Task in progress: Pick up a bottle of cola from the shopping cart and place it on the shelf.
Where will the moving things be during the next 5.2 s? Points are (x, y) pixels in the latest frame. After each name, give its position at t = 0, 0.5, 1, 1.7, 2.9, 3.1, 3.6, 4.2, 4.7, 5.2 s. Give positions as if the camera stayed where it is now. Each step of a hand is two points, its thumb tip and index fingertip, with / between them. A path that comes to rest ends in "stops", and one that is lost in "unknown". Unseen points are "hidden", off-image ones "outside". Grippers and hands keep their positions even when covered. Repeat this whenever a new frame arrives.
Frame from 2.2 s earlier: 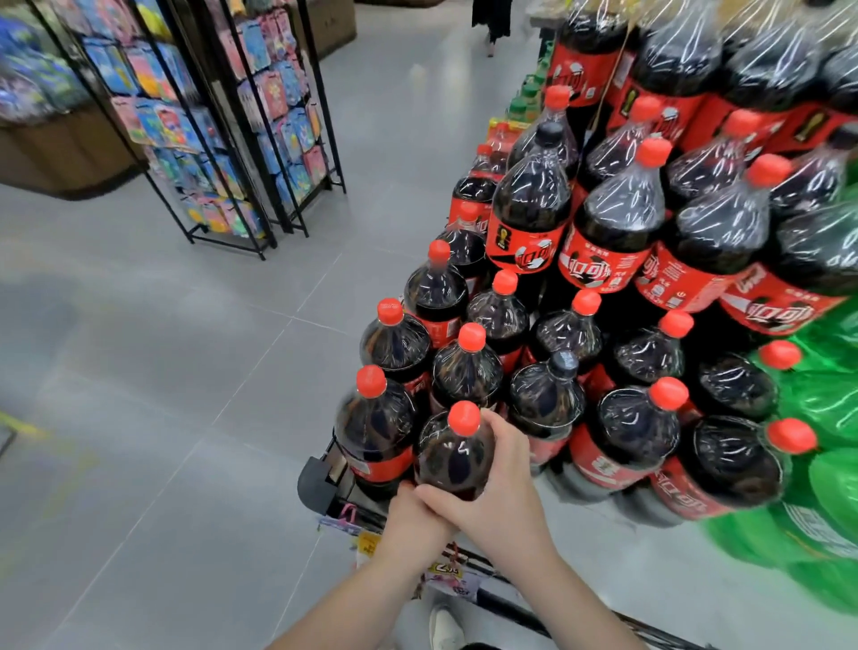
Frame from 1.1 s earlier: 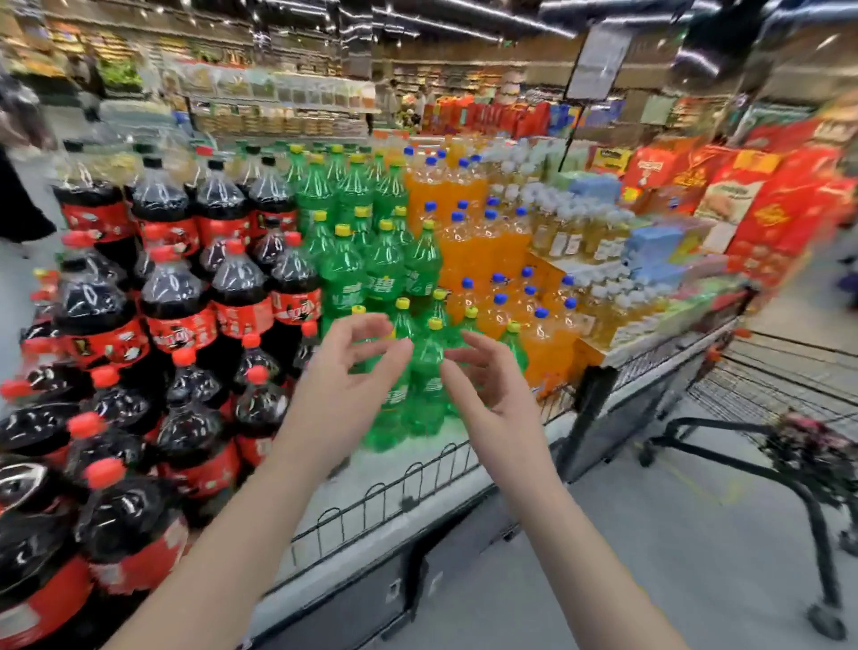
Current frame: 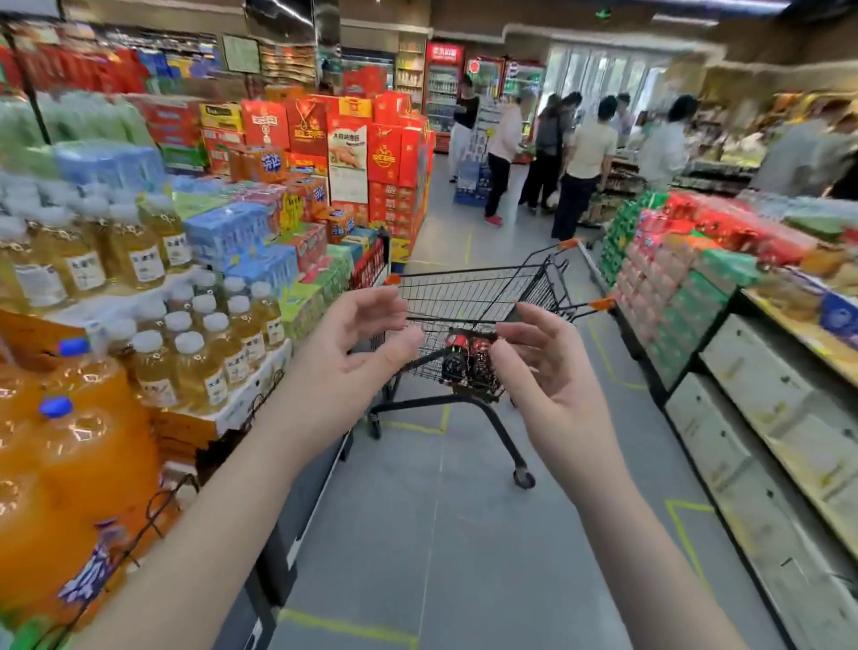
red-capped cola bottle: (456, 359) (456, 359) (456, 359) (456, 359) (456, 359) (456, 359) (459, 359) (458, 355) (460, 354) (460, 320)
left hand: (417, 332)/(401, 293) (426, 239)/(423, 230) (463, 217)/(455, 217) (452, 200)/(446, 206) (455, 261)/(444, 271) (451, 282)/(438, 293) (446, 313)/(432, 324) (456, 332)/(438, 344) (468, 348)/(454, 359) (466, 328)/(453, 324)
right hand: (495, 349)/(514, 307) (469, 250)/(485, 237) (490, 222)/(497, 216) (472, 203)/(478, 204) (465, 256)/(471, 270) (459, 290)/(469, 300) (449, 327)/(460, 336) (451, 326)/(455, 329) (454, 317)/(459, 318) (458, 285)/(462, 288)

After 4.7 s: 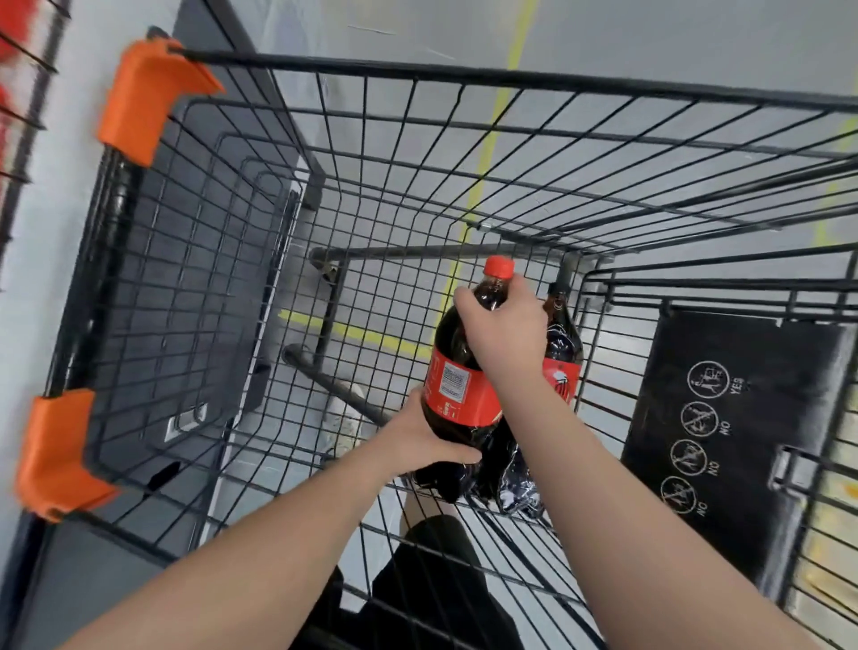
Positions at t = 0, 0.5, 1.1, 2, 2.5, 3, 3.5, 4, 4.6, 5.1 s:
red-capped cola bottle: (466, 375) (485, 350) hidden hidden hidden hidden hidden hidden hidden hidden
left hand: (481, 464)/(444, 398) (486, 460)/(451, 372) unknown
right hand: (466, 288)/(483, 301) (507, 252)/(528, 262) unknown

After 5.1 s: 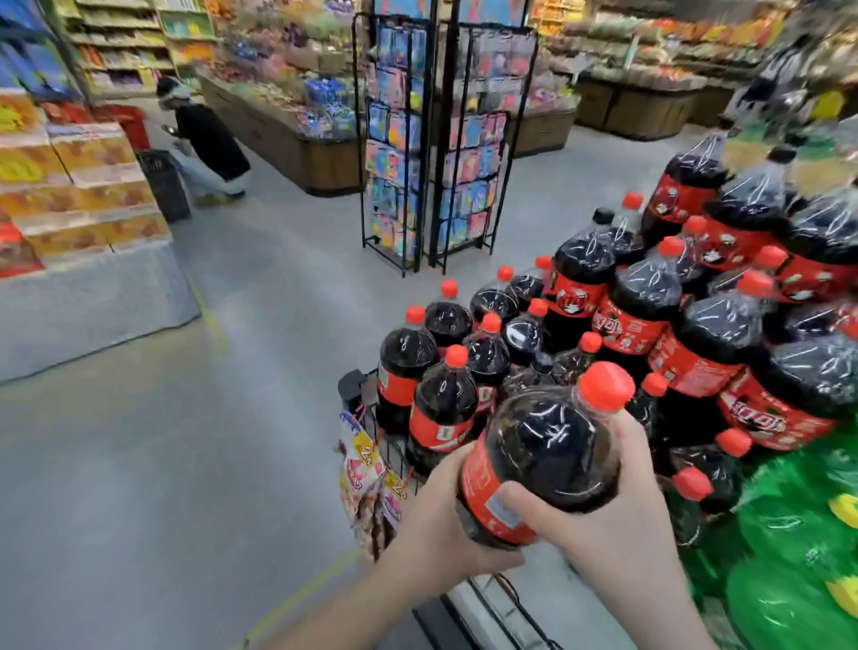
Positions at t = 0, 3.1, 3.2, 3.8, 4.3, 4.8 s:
red-capped cola bottle: (539, 462) (479, 432) (478, 431) (464, 507) hidden hidden
left hand: (526, 554)/(490, 440) (476, 467)/(465, 460) (474, 469)/(460, 467) outside unknown
right hand: (512, 522)/(572, 397) (463, 436)/(540, 425) (476, 441)/(533, 430) outside unknown

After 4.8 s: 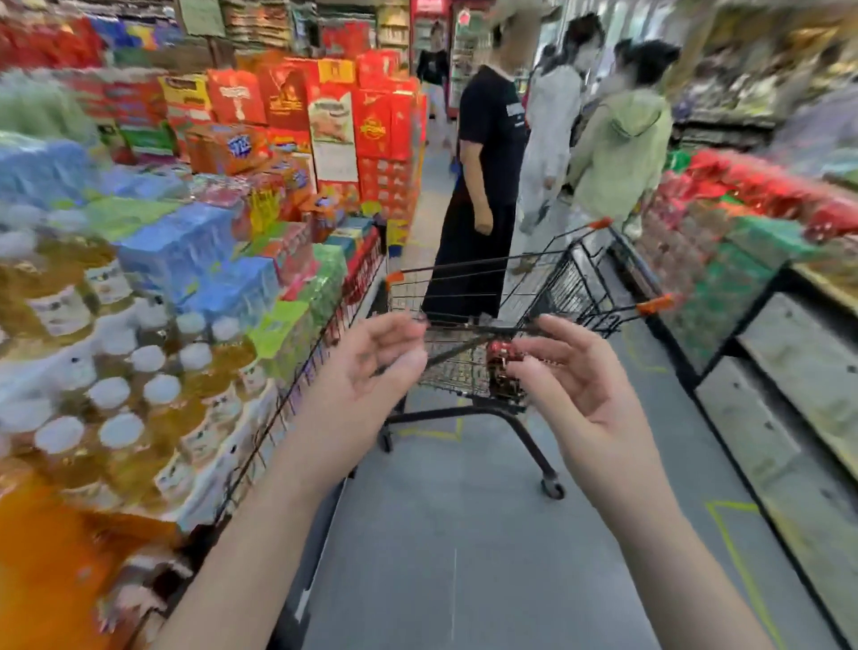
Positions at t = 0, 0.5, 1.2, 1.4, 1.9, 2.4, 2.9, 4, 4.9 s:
black-capped cola bottle: (503, 367) (503, 367) (503, 367) (503, 367) (503, 367) (503, 367) (504, 367) (506, 364) (502, 278)
left hand: (417, 358)/(414, 320) (463, 268)/(467, 268) (509, 225)/(504, 240) (498, 224)/(493, 239) (490, 229)/(485, 248) (486, 281)/(474, 296) (483, 307)/(467, 324) (514, 359)/(498, 366) (506, 302)/(492, 292)
right hand: (527, 371)/(540, 323) (528, 275)/(536, 264) (538, 229)/(539, 229) (523, 225)/(524, 228) (504, 241)/(508, 244) (499, 293)/(514, 305) (486, 329)/(504, 339) (496, 322)/(500, 325) (504, 241)/(505, 245)

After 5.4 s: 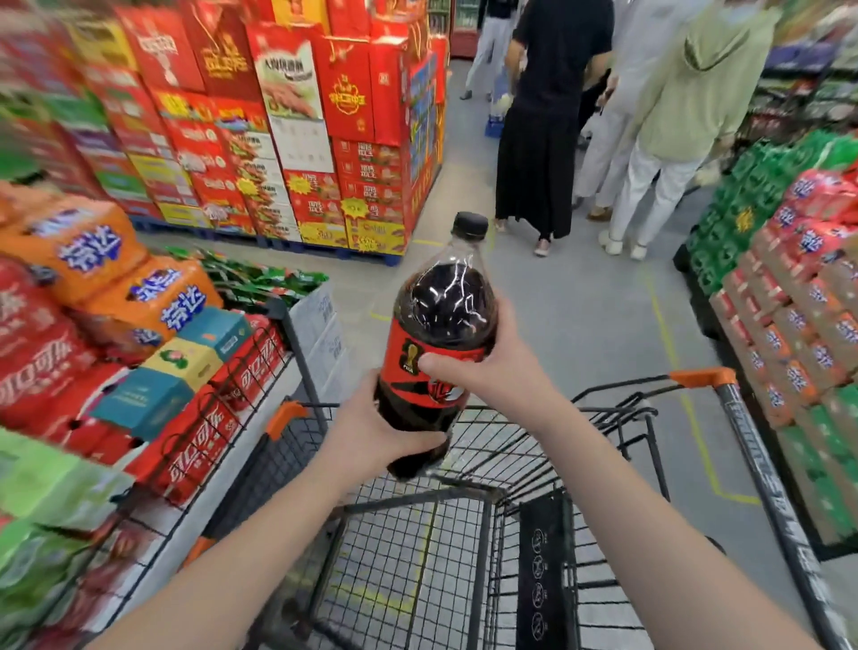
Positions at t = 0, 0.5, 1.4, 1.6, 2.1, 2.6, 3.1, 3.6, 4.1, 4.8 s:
black-capped cola bottle: (436, 351) (191, 387) hidden hidden hidden hidden hidden hidden hidden hidden
left hand: (441, 441)/(405, 374) (303, 470)/(226, 398) unknown
right hand: (423, 370)/(463, 292) (186, 379)/(279, 233) unknown

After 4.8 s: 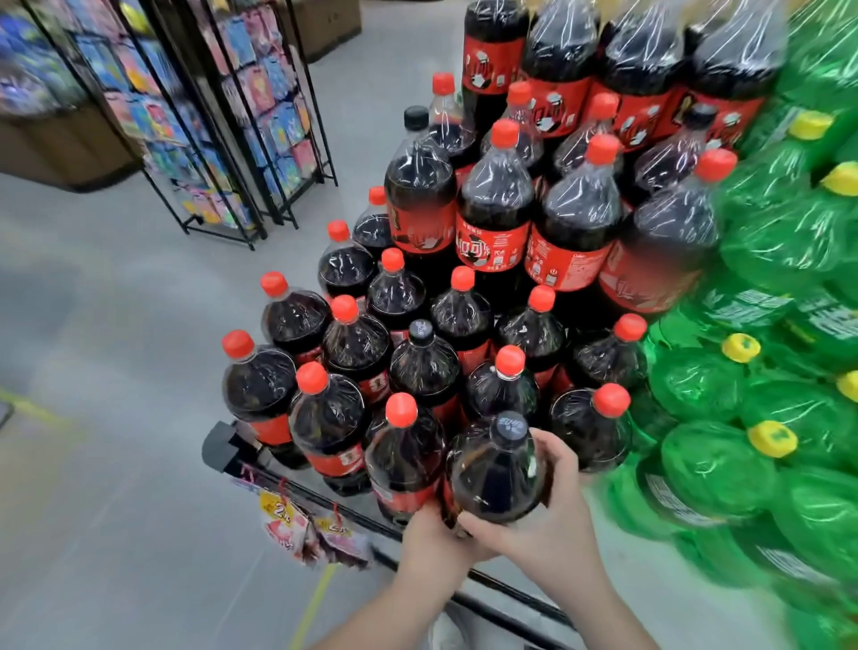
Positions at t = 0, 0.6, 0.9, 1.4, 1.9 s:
left hand: (505, 538)/(488, 490) (485, 528)/(478, 494) (477, 528)/(472, 499) (490, 543)/(472, 500) (492, 514)/(461, 493)
right hand: (460, 538)/(522, 435) (453, 535)/(515, 446) (451, 533)/(515, 447) (460, 540)/(515, 450) (478, 508)/(513, 433)

